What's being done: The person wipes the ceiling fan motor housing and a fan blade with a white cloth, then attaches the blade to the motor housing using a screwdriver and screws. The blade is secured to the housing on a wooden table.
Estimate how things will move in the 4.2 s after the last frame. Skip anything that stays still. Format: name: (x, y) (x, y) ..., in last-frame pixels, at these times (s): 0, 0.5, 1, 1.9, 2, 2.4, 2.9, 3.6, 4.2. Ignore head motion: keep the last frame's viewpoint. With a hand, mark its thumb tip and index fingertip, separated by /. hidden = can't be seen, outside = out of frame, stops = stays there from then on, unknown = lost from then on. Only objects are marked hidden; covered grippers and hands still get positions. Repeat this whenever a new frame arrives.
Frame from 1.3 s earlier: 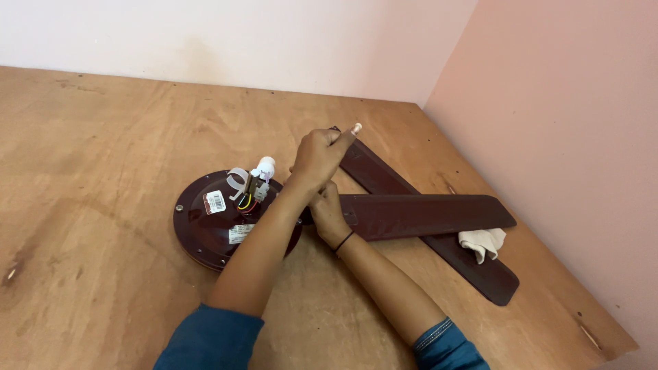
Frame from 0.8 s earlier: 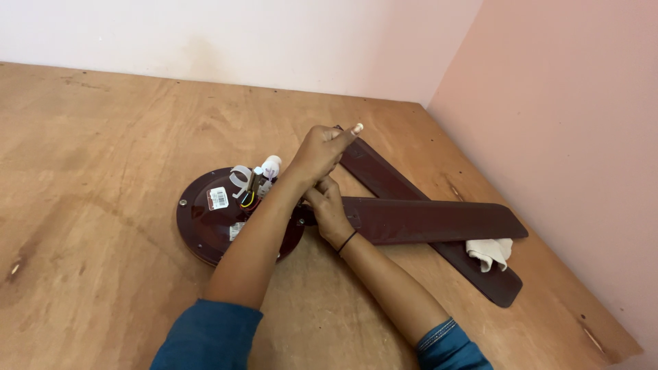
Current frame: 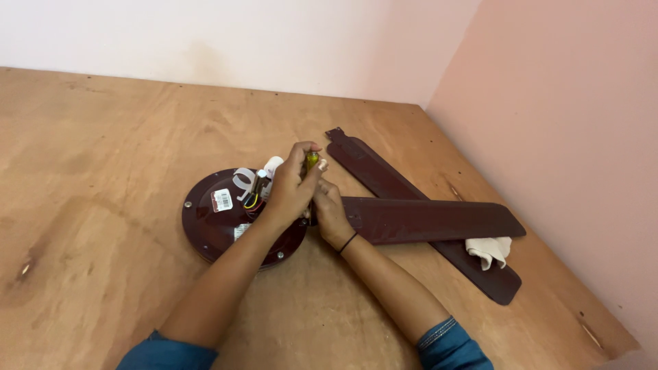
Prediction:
yellow screwdriver: (311, 170) (322, 174) (320, 175) (324, 174) (322, 175) (321, 176) (319, 175) (318, 177) (336, 171)
left hand: (324, 163)/(318, 149) (339, 182)/(325, 145) (335, 179)/(325, 147) (328, 178)/(322, 145) (329, 177)/(320, 142) (330, 177)/(327, 148) (328, 174)/(327, 145) (329, 176)/(328, 147) (337, 180)/(315, 138)
right hand: (309, 182)/(301, 195) (312, 182)/(302, 187) (318, 181)/(302, 180) (315, 189)/(306, 186) (315, 194)/(305, 182) (312, 196)/(305, 192) (313, 197)/(303, 188) (313, 198)/(309, 195) (329, 184)/(323, 175)

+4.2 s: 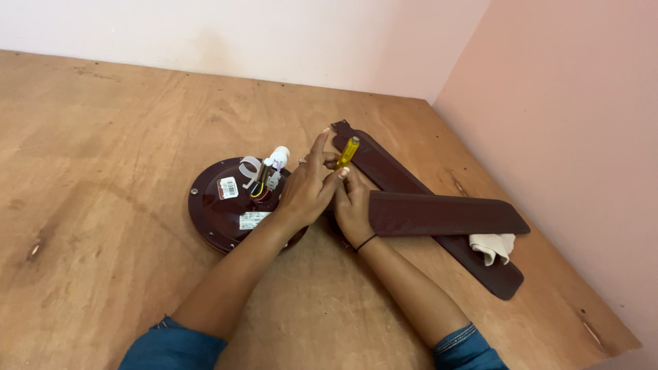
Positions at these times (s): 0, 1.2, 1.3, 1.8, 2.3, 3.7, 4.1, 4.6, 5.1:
round maroon fan motor housing: (247, 205) (248, 210) (246, 210) (248, 210) (250, 212) (259, 250) (259, 258) stops
maroon fan blade: (435, 214) (413, 197) (398, 181) (360, 145) (312, 133) (274, 135) (236, 133) (234, 141) (235, 134)
yellow screwdriver: (343, 161) (303, 206) (301, 209) (303, 199) (313, 182) (302, 205) (289, 195) (330, 196) (340, 193)
left hand: (344, 171)/(323, 129) (253, 173)/(235, 149) (259, 182)/(224, 150) (266, 208)/(226, 163) (284, 239)/(260, 184) (288, 288)/(304, 248) (306, 287)/(320, 252) (317, 283)/(323, 250) (343, 309)/(334, 277)
right hand: (336, 175)/(330, 165) (303, 209)/(300, 194) (304, 212)/(301, 198) (305, 203)/(304, 194) (312, 192)/(307, 187) (298, 213)/(290, 205) (292, 208)/(282, 205) (334, 204)/(333, 192) (374, 193)/(397, 164)

